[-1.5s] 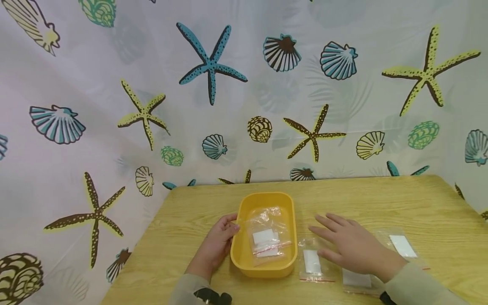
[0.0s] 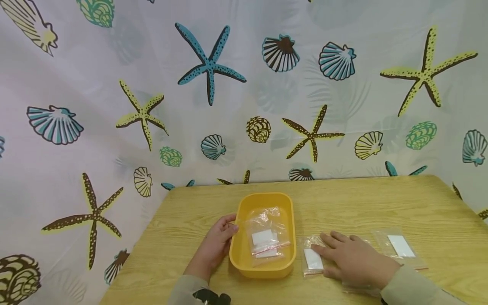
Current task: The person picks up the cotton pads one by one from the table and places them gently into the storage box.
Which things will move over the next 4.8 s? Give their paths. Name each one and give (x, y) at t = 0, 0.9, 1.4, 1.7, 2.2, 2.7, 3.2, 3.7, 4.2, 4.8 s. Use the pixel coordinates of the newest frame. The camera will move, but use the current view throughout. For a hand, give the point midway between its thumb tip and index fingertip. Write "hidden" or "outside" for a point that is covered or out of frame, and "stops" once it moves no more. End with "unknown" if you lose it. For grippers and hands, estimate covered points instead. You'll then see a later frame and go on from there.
cotton pad in clear zip bag: (313, 258) (313, 227) (301, 221) (288, 220) (271, 216) (262, 235) stops
right hand: (296, 247) (299, 225) (288, 217) (276, 216) (262, 213) (260, 214) (269, 215) (280, 219) (300, 227) (320, 247)

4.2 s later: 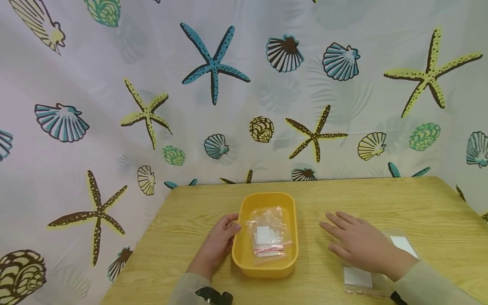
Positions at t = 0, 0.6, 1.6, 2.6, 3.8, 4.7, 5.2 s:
cotton pad in clear zip bag: (358, 275) (358, 275) (355, 263) (322, 236) (275, 246) (269, 252) (269, 252)
right hand: (303, 227) (323, 247) (328, 251) (304, 227) (260, 219) (267, 219) (284, 216)

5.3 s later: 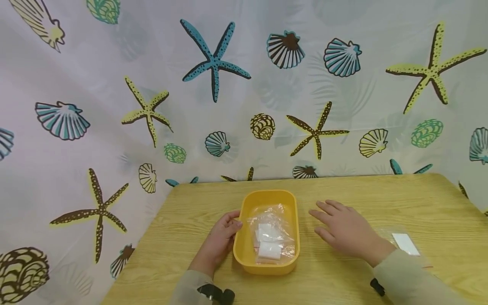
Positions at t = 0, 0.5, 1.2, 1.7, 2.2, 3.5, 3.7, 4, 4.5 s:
cotton pad in clear zip bag: (406, 246) (406, 246) (401, 247) (396, 242) (397, 241) (355, 219) (340, 216) (312, 214) (275, 216)
right hand: (293, 213) (333, 224) (363, 240) (362, 235) (363, 233) (331, 215) (316, 213) (292, 210) (262, 209)

